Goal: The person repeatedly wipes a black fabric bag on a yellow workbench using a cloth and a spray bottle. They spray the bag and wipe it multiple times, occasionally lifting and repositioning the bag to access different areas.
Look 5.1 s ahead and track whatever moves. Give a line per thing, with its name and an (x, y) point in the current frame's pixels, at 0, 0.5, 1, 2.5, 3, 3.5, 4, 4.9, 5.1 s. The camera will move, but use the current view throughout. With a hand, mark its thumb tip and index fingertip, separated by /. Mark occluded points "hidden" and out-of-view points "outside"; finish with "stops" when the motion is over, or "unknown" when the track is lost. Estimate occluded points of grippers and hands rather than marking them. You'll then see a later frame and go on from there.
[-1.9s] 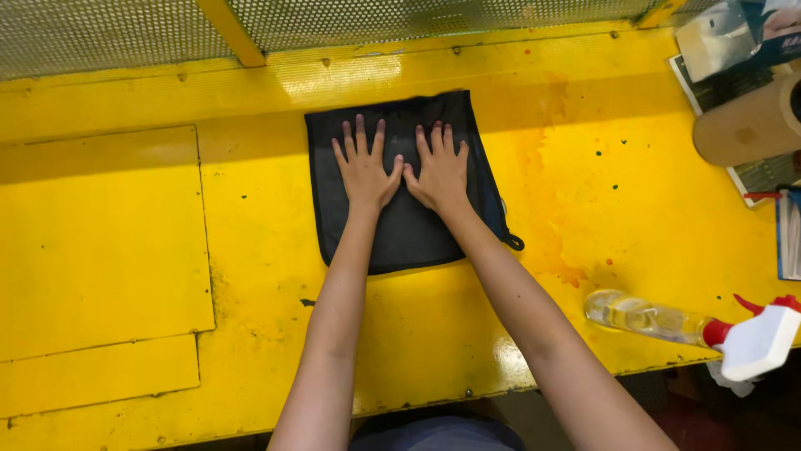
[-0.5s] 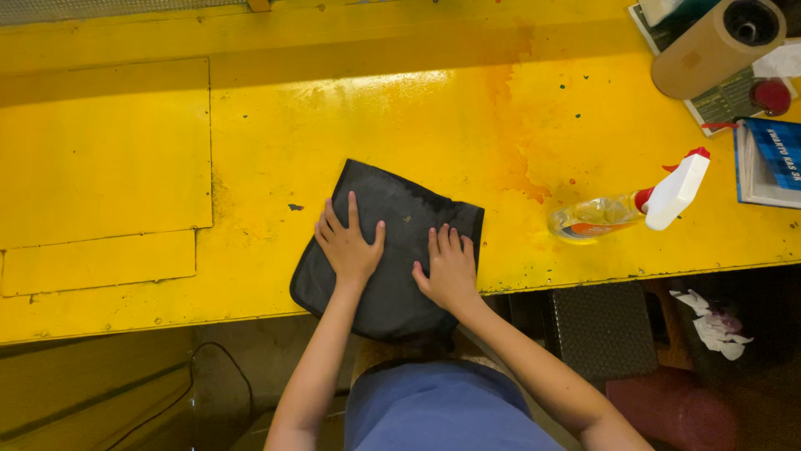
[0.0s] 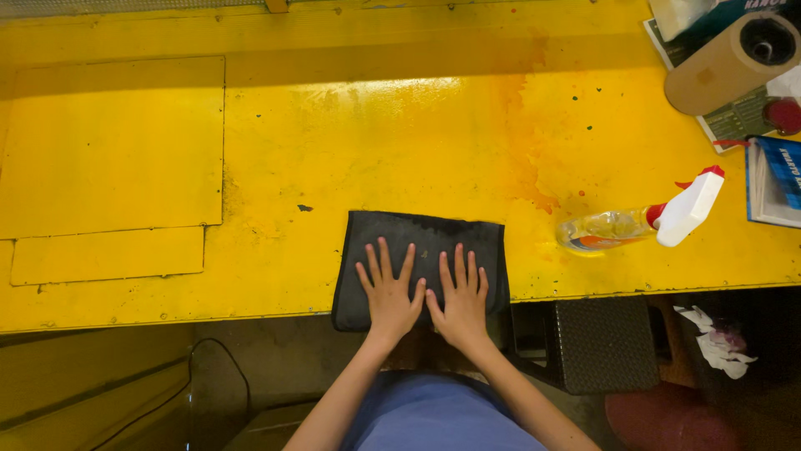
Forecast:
black cloth: (422, 273) (430, 285) (443, 279) (465, 181) (461, 150) (463, 136) (467, 172) (469, 238) (470, 250)
left hand: (422, 279)/(408, 243) (434, 278)/(426, 246) (441, 251)/(435, 220) (455, 139)/(447, 107) (457, 103)/(451, 72) (461, 97)/(452, 62) (463, 139)/(455, 105) (462, 215)/(456, 192) (460, 229)/(456, 209)
right hand: (430, 292)/(447, 255) (439, 295)/(451, 257) (446, 259)/(458, 219) (451, 146)/(463, 106) (451, 113)/(466, 69) (456, 107)/(471, 60) (462, 144)/(475, 103) (466, 217)/(477, 189) (469, 230)/(478, 206)

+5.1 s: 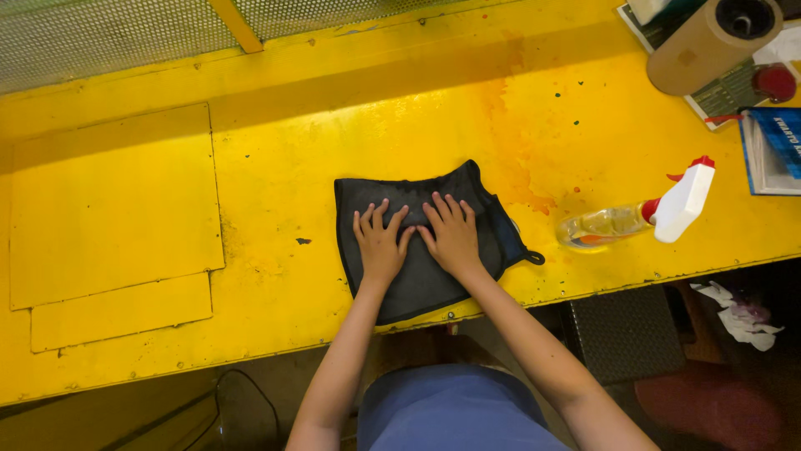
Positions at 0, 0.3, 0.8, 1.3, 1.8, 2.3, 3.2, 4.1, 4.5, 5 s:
black cloth: (423, 247) (432, 268) (437, 308) (439, 306) (440, 301) (444, 293) (430, 217) (418, 134) (420, 128) (424, 147)
left hand: (411, 227)/(405, 208) (414, 255)/(412, 237) (423, 301)/(426, 280) (431, 290)/(423, 266) (429, 252)/(424, 248) (428, 263)/(421, 240) (415, 181)/(406, 160) (411, 89)/(398, 60) (420, 86)/(400, 60) (428, 118)/(408, 92)
right hand: (420, 228)/(426, 203) (430, 254)/(437, 233) (446, 308)/(448, 279) (443, 291)/(444, 260) (437, 274)/(444, 246) (435, 264)/(439, 232) (415, 185)/(421, 151) (404, 96)/(409, 58) (412, 92)/(411, 55) (418, 122)/(419, 89)

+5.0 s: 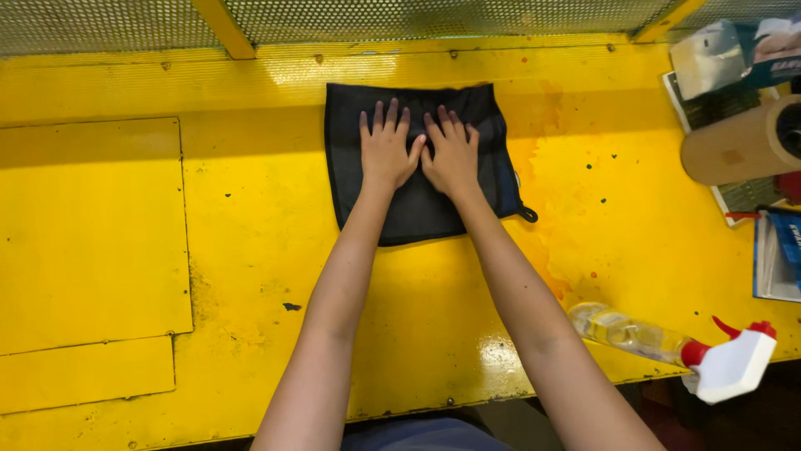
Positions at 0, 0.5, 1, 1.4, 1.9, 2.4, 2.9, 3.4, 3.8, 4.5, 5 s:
black cloth: (418, 164) (416, 199) (419, 253) (425, 298) (433, 321) (432, 322) (431, 322) (434, 312) (431, 297) (430, 251) (428, 194)
left hand: (426, 133)/(408, 100) (415, 183)/(404, 154) (406, 232)/(404, 211) (410, 281)/(410, 257) (417, 322)/(421, 295) (420, 324)/(425, 299) (420, 323)/(424, 297) (423, 307)/(420, 271) (421, 266)/(419, 240) (425, 208)/(425, 180) (424, 151)/(426, 120)
right hand: (416, 137)/(422, 102) (418, 185)/(421, 161) (425, 236)/(428, 218) (433, 283)/(436, 264) (441, 324)/(442, 301) (441, 322)/(441, 300) (441, 325)/(440, 298) (437, 304)/(435, 269) (428, 269)/(432, 237) (425, 213)/(434, 177) (417, 154)/(427, 113)

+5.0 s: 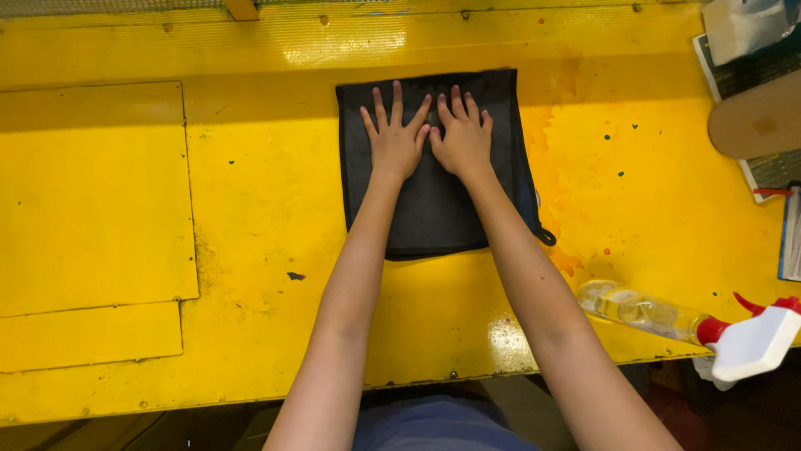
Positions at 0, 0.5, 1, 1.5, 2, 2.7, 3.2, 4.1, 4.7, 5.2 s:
black cloth: (434, 167) (430, 141) (431, 154) (429, 195) (423, 246) (435, 197) (427, 191) (407, 190) (288, 242) (259, 232)
clear spray bottle with white and red trigger: (681, 324) (681, 324) (681, 324) (681, 324) (681, 324) (622, 222) (446, 41) (654, 71) (210, 110) (236, 45)
left hand: (432, 121)/(434, 88) (430, 101)/(414, 60) (429, 135)/(414, 96) (418, 175)/(410, 148) (407, 227)/(407, 207) (400, 164)/(398, 153) (400, 154)/(395, 144) (373, 160)/(371, 152) (230, 237)/(222, 232) (202, 240)/(194, 237)
right hand: (424, 123)/(434, 80) (422, 99)/(437, 52) (424, 135)/(438, 92) (426, 181)/(437, 152) (501, 266)/(519, 259) (593, 176)/(625, 155) outside (648, 15)/outside (181, 55)/(167, 14) outside

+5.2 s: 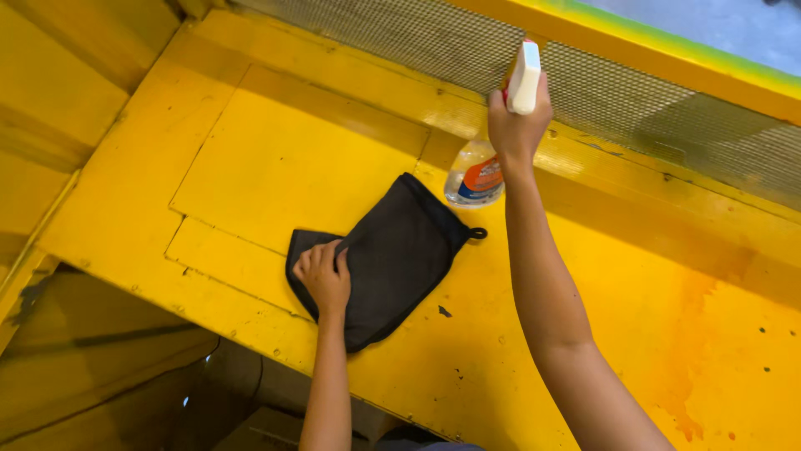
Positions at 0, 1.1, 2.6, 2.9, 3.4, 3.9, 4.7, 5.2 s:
black cloth: (386, 263) (567, 335) (690, 174) (573, 129) (553, 149) (719, 200) (574, 151) (523, 136)
clear spray bottle with white and red trigger: (493, 148) outside outside stops
left hand: (343, 248)/(339, 243) (557, 298)/(569, 291) (645, 94)/(623, 103) (488, 65)/(475, 81) (463, 89)/(451, 103) (687, 139)/(654, 136) (520, 93)/(489, 107) (480, 77)/(449, 89)
right hand: (500, 90)/(514, 80) outside outside (683, 124)/(729, 84) (667, 144)/(696, 94) outside (663, 125)/(739, 133) (617, 107)/(691, 109)

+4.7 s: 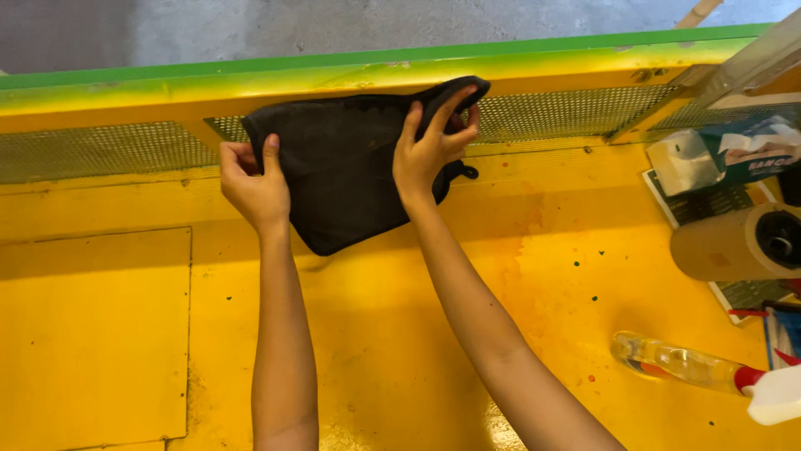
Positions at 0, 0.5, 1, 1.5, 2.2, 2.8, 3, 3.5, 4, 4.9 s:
black cloth: (353, 163) (299, 172) (235, 177) (102, 197) (24, 227) (200, 191) (242, 184) (378, 163) (499, 161) (385, 159)
left hand: (274, 135)/(254, 159) (223, 138)/(202, 162) (155, 140)/(134, 161) (1, 180)/outside outside (109, 177)/(95, 195) (161, 168)/(147, 185) (323, 139)/(304, 151) (465, 129)/(442, 136) (315, 140)/(300, 158)
right hand: (415, 105)/(470, 88) (367, 108)/(416, 88) (312, 116)/(346, 94) (150, 122)/(161, 92) (48, 129)/outside (254, 124)/(223, 81) (297, 125)/(279, 82) (444, 122)/(456, 79) (560, 117)/(596, 80) (470, 87)/(518, 39)

